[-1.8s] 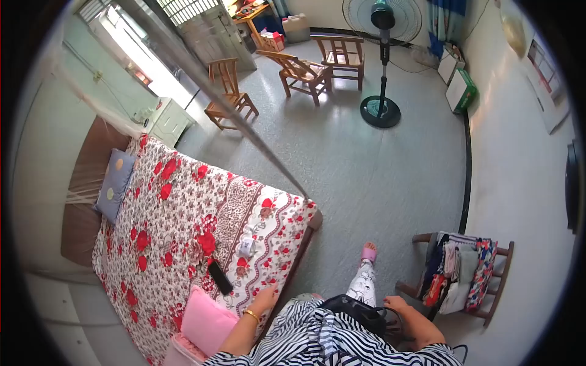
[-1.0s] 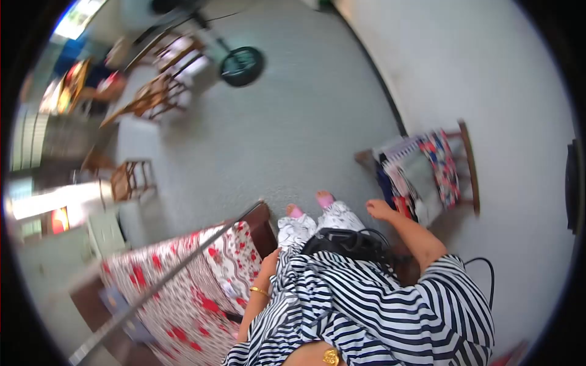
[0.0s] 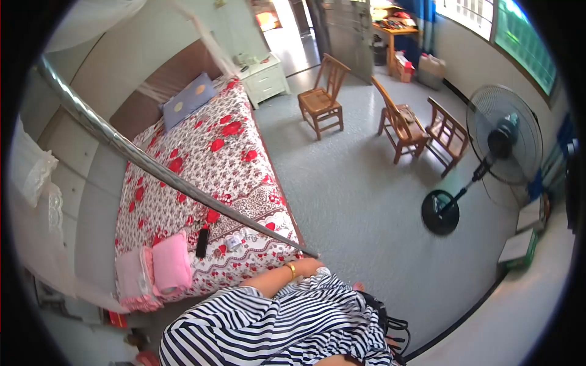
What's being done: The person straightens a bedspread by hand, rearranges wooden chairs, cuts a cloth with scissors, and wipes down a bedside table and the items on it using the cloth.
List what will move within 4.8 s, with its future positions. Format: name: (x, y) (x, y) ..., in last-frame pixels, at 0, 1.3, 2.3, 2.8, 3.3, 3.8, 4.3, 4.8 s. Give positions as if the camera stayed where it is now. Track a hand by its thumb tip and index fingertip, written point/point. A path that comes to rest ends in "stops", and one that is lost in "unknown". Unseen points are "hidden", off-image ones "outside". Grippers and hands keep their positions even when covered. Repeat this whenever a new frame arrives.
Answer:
left hand: (317, 273)/(323, 267) (295, 207)/(293, 204) (245, 177)/(233, 179) (249, 147)/(241, 144) (213, 149)/(206, 151) (214, 121)/(206, 122) (217, 118)/(212, 123) (217, 119)/(212, 124)
right hand: (387, 340)/(386, 337) (399, 184)/(398, 184) (285, 118)/(282, 122) (243, 139)/(237, 140) (205, 144)/(201, 146) (241, 104)/(238, 105) (208, 110)/(206, 109) (217, 94)/(216, 92)

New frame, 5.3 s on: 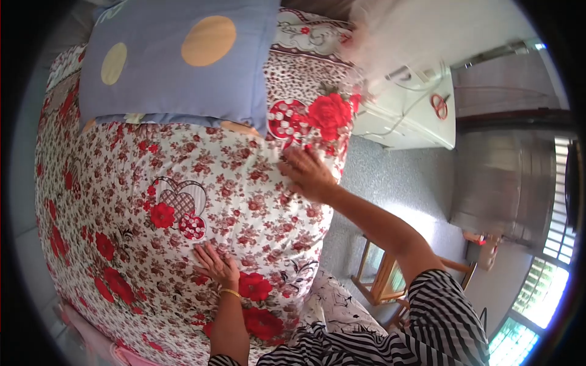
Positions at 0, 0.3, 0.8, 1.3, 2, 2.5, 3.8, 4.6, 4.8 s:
left hand: (226, 253)/(205, 242) (227, 250)/(204, 240) (263, 280)/(264, 268) (343, 298)/(346, 287) (366, 360)/(369, 355) (375, 364)/(377, 358) outside outside outside
right hand: (292, 186)/(281, 165) (376, 233)/(376, 231) outside outside outside outside (361, 365)/(360, 364) (403, 346)/(404, 343) (403, 346)/(403, 343)

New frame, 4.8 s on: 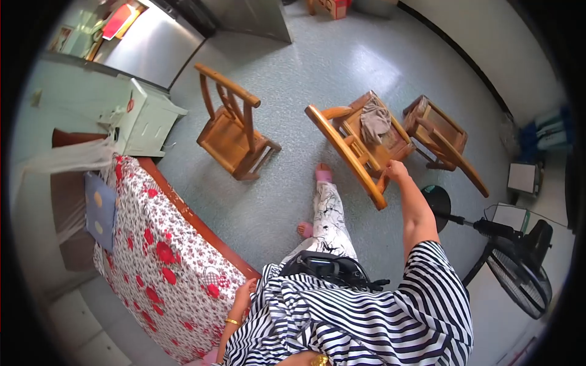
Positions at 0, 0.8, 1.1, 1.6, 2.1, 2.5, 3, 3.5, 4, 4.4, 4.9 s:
wooden chair with slatted back: (233, 131) (233, 131) (233, 131) (233, 131) (249, 125) (244, 131) (207, 140) (178, 129) (177, 136) (190, 135) hidden
grey-brown cloth: (375, 122) (377, 117) (323, 45) (168, 229) (163, 281) (139, 234) (115, 189) (102, 168) (106, 157) (110, 132) (130, 146)
left hand: (253, 286)/(256, 280) (254, 238)/(254, 229) (231, 190)/(236, 188) (159, 233)/(162, 222) (169, 280)/(174, 274) (140, 237)/(147, 235) (118, 201)/(123, 202) (106, 174)/(110, 174) (109, 163)/(113, 163) (114, 141)/(116, 144) (136, 157)/(137, 153)
right hand: (386, 170)/(387, 166) (383, 122)/(382, 123) (310, 44)/(310, 45) (182, 203)/(181, 205) (272, 92)/(278, 70) (256, 102)/(264, 100) (193, 136)/(197, 137) (154, 137)/(164, 140) (161, 160)/(165, 169) (181, 170)/(186, 172) (136, 99)/(135, 98)

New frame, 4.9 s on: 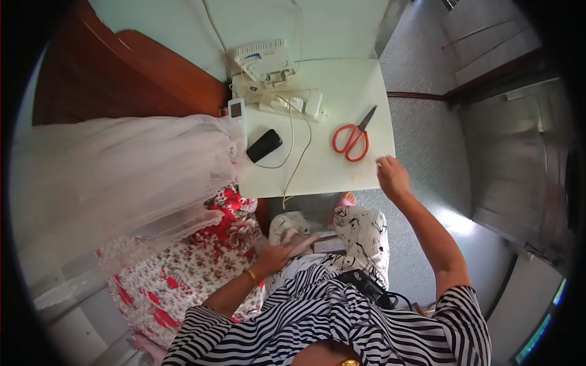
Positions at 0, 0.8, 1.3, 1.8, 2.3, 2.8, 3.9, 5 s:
grey-brown cloth: (298, 242) (303, 249) (335, 261) (329, 276) (342, 247) (356, 152) (347, 166) (347, 166)
orange-handled scissors: (354, 137) (368, 153) (326, 267) (320, 283) (311, 292) (274, 274) (334, 241) (373, 206)
left hand: (290, 258)/(292, 248) (303, 259)/(300, 251) (320, 263)/(331, 249) (309, 272)/(323, 266) (298, 279)/(313, 276) (264, 260)/(271, 255) (335, 235)/(335, 222) (311, 189)/(310, 167)
right hand: (381, 168)/(380, 164) (367, 153)/(371, 162) (331, 268)/(337, 262) (337, 274)/(336, 258) (353, 234)/(349, 231) (336, 161)/(341, 139) (339, 243)/(346, 239) (377, 215)/(377, 214)

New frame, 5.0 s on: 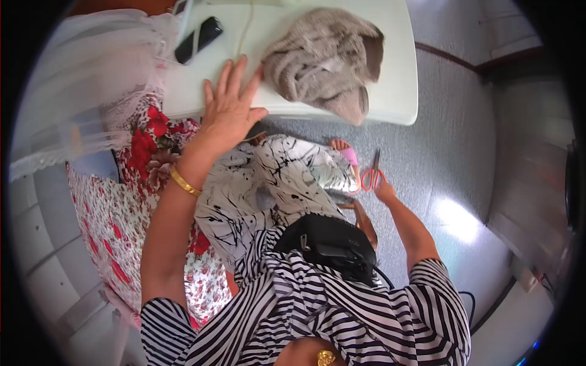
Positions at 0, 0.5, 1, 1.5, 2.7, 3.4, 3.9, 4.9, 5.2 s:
grey-brown cloth: (322, 62) (309, 57) (276, 44) (248, 79) (483, 96) (197, 77) (353, 75) (285, 29) (400, 70)
small black phone: (199, 40) (199, 40) (199, 40) (179, 50) (148, 61) (135, 60) (173, 74) (179, 70) (179, 69)
left hand: (261, 107)/(259, 67) (239, 117)/(231, 82) (181, 58)/(171, 40) (185, 64)/(165, 48) (154, 73)/(137, 69) (139, 73)/(127, 66) (179, 87)/(160, 78) (192, 78)/(163, 74) (208, 95)/(181, 78)
right hand: (376, 187)/(378, 186) (318, 68)/(327, 34) (255, 59)/(263, 27) (245, 101)/(231, 67) (480, 113)/(488, 85) (163, 116)/(158, 89) (331, 103)/(338, 68) (256, 53)/(260, 26) (370, 80)/(391, 56)

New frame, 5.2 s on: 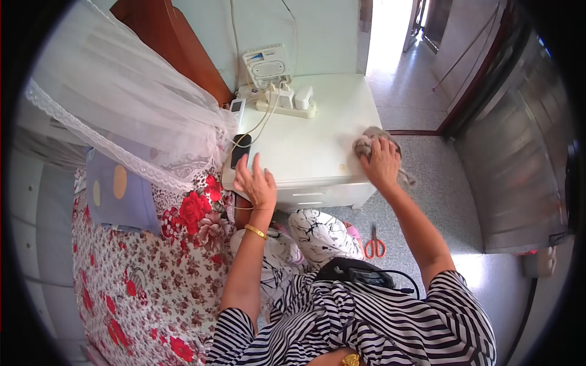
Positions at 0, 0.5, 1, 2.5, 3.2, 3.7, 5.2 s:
grey-brown cloth: (376, 148) (370, 141) (358, 95) (340, 104) (345, 127) (361, 158) (379, 160)
left hand: (268, 170)/(255, 154) (309, 152)/(295, 134) (310, 151)/(294, 133) (288, 160)/(281, 140) stops
right hand: (362, 157)/(371, 141) (357, 125)/(366, 112) (345, 79)/(353, 72) (327, 93)/(329, 82) (332, 126)/(335, 106) (354, 160)/(356, 139) (380, 144)/(386, 131)

